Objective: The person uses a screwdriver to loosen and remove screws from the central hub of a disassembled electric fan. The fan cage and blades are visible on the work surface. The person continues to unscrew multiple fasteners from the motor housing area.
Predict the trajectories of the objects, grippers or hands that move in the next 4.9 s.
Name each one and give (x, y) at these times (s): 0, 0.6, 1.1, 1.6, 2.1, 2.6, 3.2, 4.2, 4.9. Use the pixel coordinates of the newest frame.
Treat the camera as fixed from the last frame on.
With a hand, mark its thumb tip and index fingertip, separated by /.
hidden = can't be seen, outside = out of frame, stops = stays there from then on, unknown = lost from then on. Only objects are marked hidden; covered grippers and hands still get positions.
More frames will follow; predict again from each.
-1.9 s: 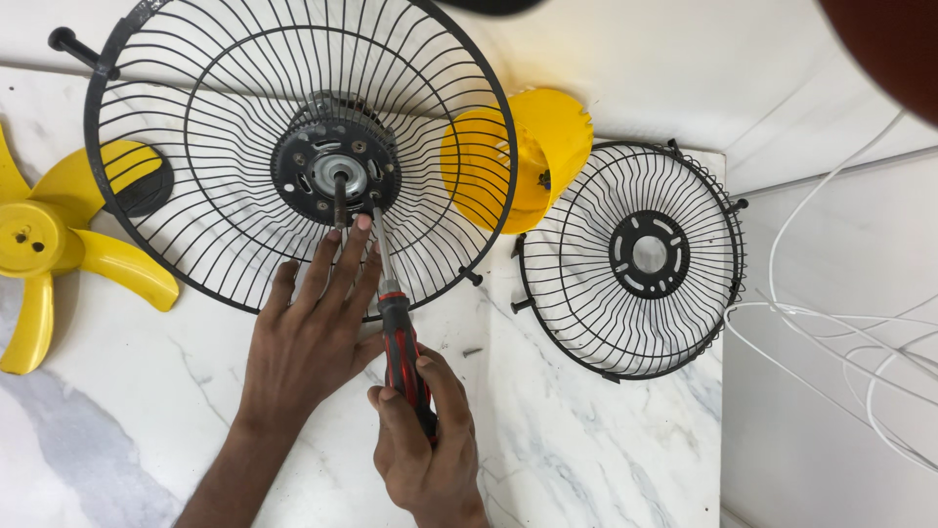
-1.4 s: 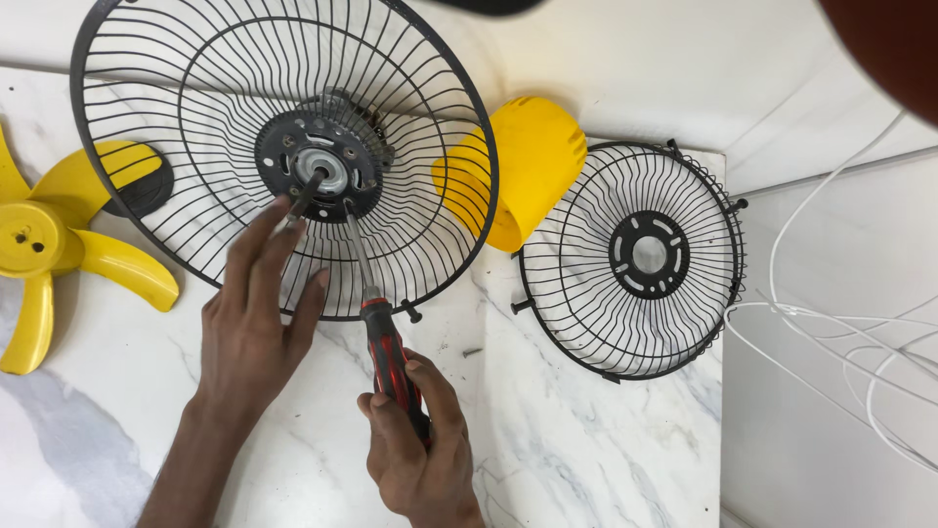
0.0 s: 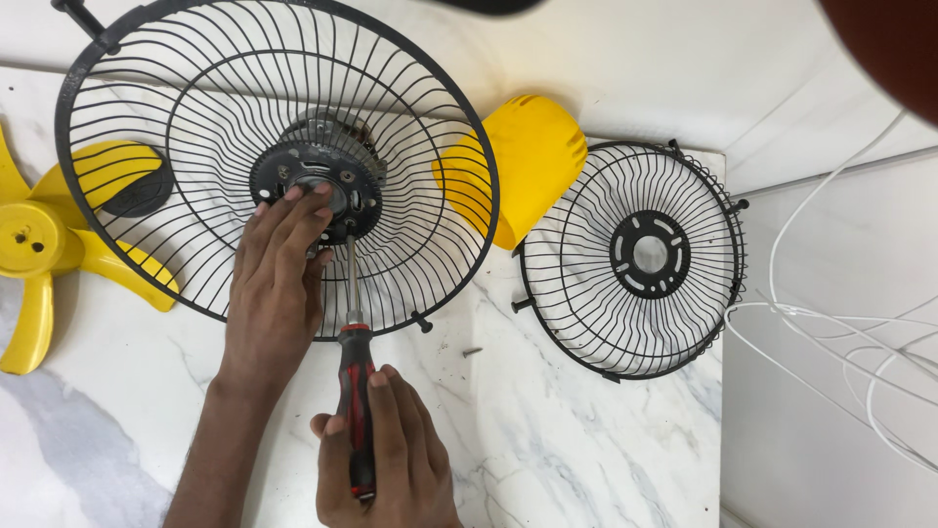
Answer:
large black fan grille with motor: (300, 173) (300, 172) (301, 171) (300, 171) (288, 164) (287, 155) (282, 155) (288, 172) (290, 172)
red and black screwdriver: (355, 359) (352, 357) (355, 348) (370, 348) (357, 339) (375, 325) (371, 323) (379, 338) (370, 331)
left hand: (326, 250)/(322, 211) (328, 250)/(319, 211) (327, 247)/(320, 205) (326, 248)/(319, 205) (310, 214)/(312, 185) (293, 217)/(312, 199) (278, 228)/(301, 212) (287, 248)/(309, 235) (293, 250)/(318, 240)
right hand: (317, 422)/(343, 412) (305, 432)/(337, 415) (327, 412)/(335, 415) (367, 413)/(371, 413) (329, 394)/(351, 377) (350, 370)/(378, 353) (362, 382)/(361, 376) (342, 386)/(404, 372) (357, 402)/(352, 379)

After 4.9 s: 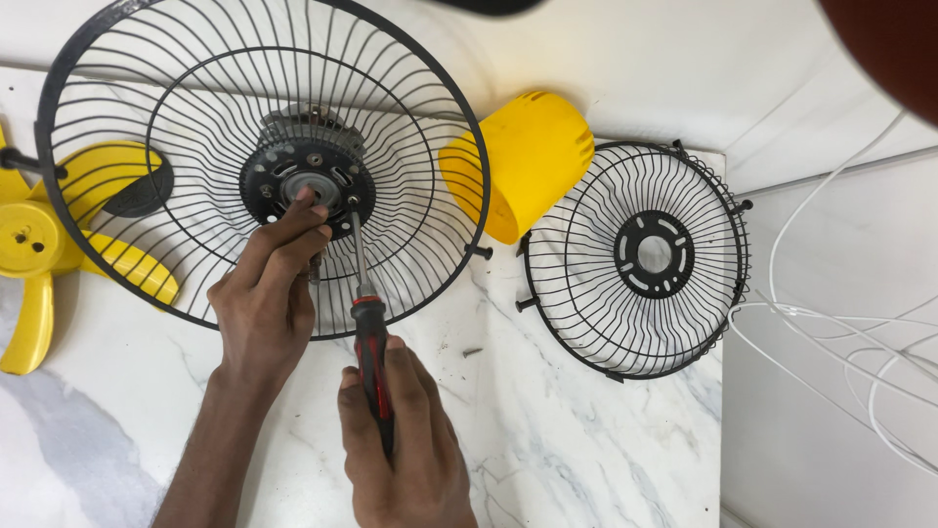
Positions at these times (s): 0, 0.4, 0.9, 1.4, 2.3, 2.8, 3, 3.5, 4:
large black fan grille with motor: (292, 170) (290, 170) (289, 170) (286, 172) (299, 200) stops
red and black screwdriver: (371, 329) (400, 320) (406, 328) (417, 321) (393, 383) (367, 381) (363, 359) (387, 371) (380, 377)
left hand: (294, 248)/(319, 238) (309, 237)/(315, 229) (345, 232)/(332, 213) (335, 227)/(324, 207) (317, 268)/(331, 252) (331, 261)/(326, 249) (327, 261)/(325, 246) (324, 263)/(326, 248) (317, 265)/(326, 243)
right hand: (358, 399)/(353, 376) (388, 368)/(401, 354) (397, 370)/(411, 344) (417, 362)/(438, 335) (348, 340)/(380, 314) (339, 321)/(368, 304) (354, 301)/(366, 277) (356, 304)/(379, 290) (351, 318)/(371, 296)

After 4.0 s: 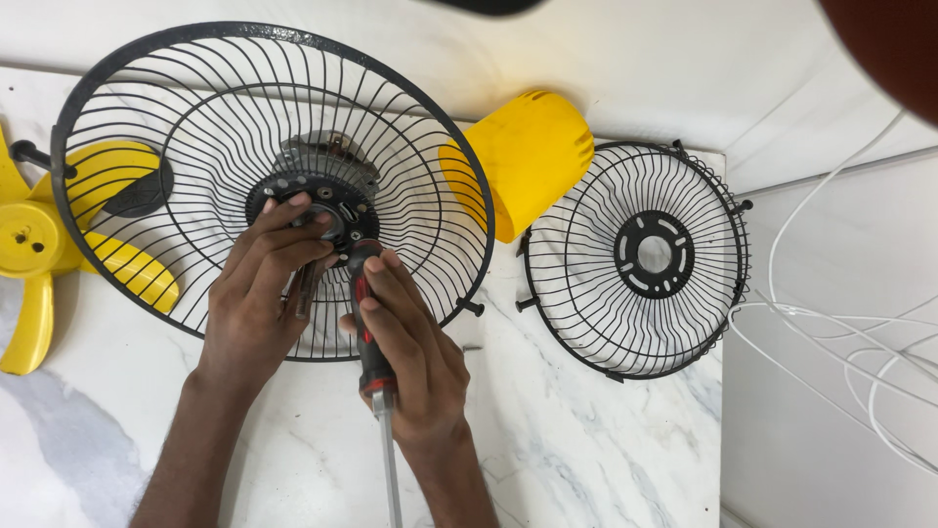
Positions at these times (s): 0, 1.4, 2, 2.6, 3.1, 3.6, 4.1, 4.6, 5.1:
red and black screwdriver: (380, 381) (362, 402) (349, 347) (329, 358) (391, 403) (431, 353) (423, 344) (406, 340) (372, 342)
left hand: (316, 268)/(325, 246) (316, 269)/(321, 244) (307, 275)/(316, 241) (305, 275)/(317, 239) (320, 260)/(321, 237) (331, 253)/(337, 224) (321, 254)/(333, 227) (313, 258)/(330, 228) (295, 283)/(329, 232)
right hand: (350, 322)/(370, 301) (331, 329)/(360, 309) (335, 302)/(363, 253) (333, 278)/(353, 247) (386, 346)/(404, 326) (429, 379)/(456, 347) (419, 372)/(444, 340) (396, 374)/(432, 338) (352, 367)/(388, 341)

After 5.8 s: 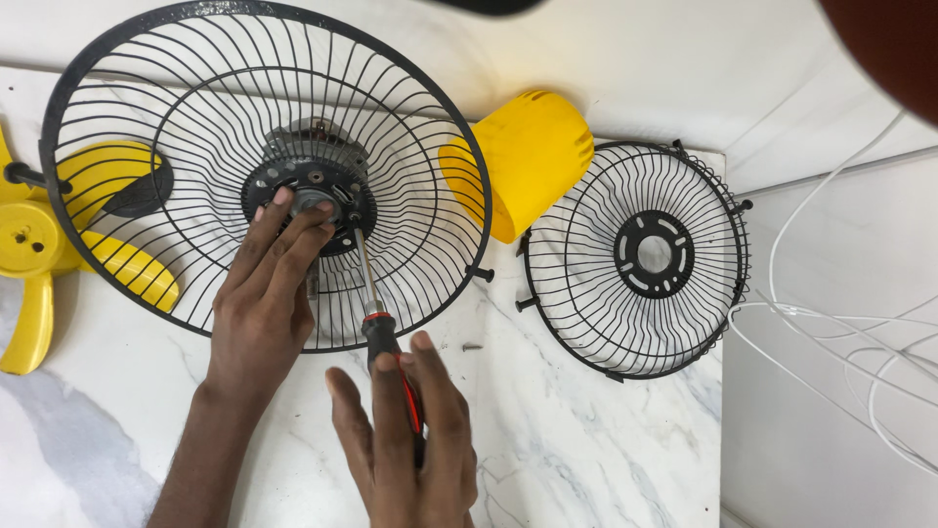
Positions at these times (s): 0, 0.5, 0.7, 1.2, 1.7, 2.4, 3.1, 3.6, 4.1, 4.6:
red and black screwdriver: (383, 343) (394, 340) (399, 337) (378, 335) (391, 332) (388, 332) (395, 331) (397, 336) (404, 331) (404, 330)
right hand: (342, 380)/(388, 360) (368, 388)/(411, 386) (381, 384)/(416, 379) (366, 394)/(369, 392) (389, 404)/(392, 398) (364, 388)/(397, 383) (388, 396)/(411, 387) (410, 410)/(428, 395) (412, 406)/(437, 377) (401, 401)/(419, 385)

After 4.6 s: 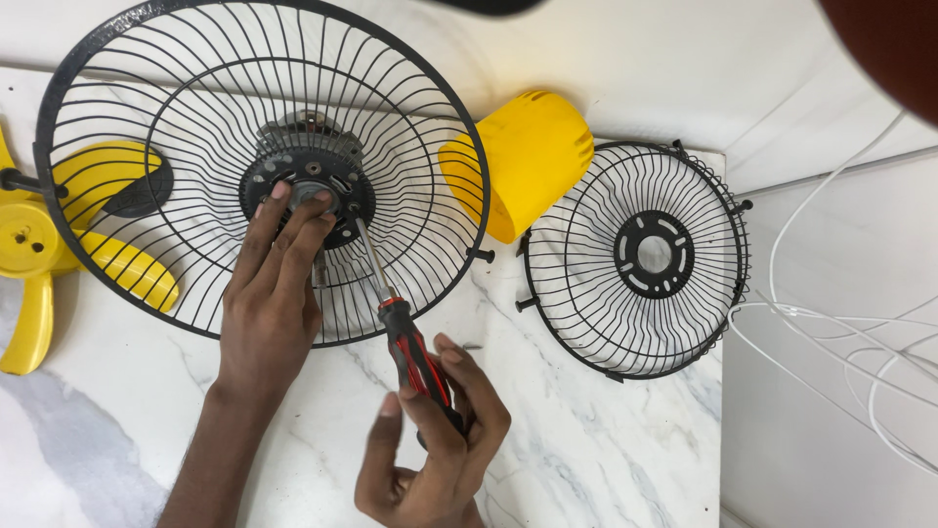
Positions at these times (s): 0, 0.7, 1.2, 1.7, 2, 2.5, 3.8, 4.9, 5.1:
red and black screwdriver: (403, 329) (384, 339) (395, 330) (389, 338) (399, 332) stops
right hand: (400, 399)/(418, 383) (396, 411)/(399, 397) (379, 392)/(388, 380) (373, 416)/(420, 389) (361, 413)/(428, 384) (380, 403)/(395, 370) (392, 400)/(419, 393) (393, 403)/(410, 398) (402, 404)/(428, 395)

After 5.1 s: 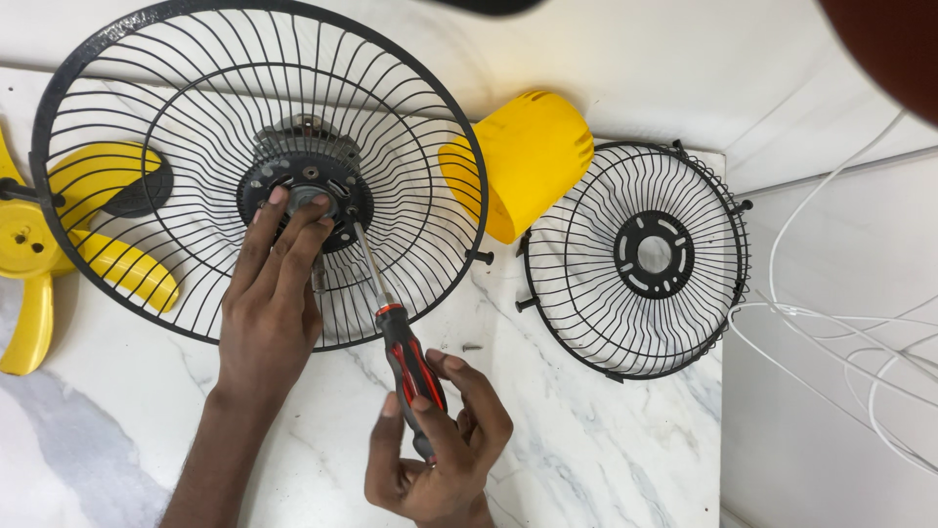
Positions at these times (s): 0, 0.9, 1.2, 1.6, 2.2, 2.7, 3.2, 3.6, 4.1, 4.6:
right hand: (403, 404)/(428, 396) (389, 396)/(427, 404) (408, 385)/(446, 381) (373, 416)/(403, 398) (383, 417)/(399, 403) (365, 396)/(384, 385) (362, 403)/(391, 390) (380, 393)/(389, 400) (385, 414)/(392, 405) (355, 424)/(392, 402)

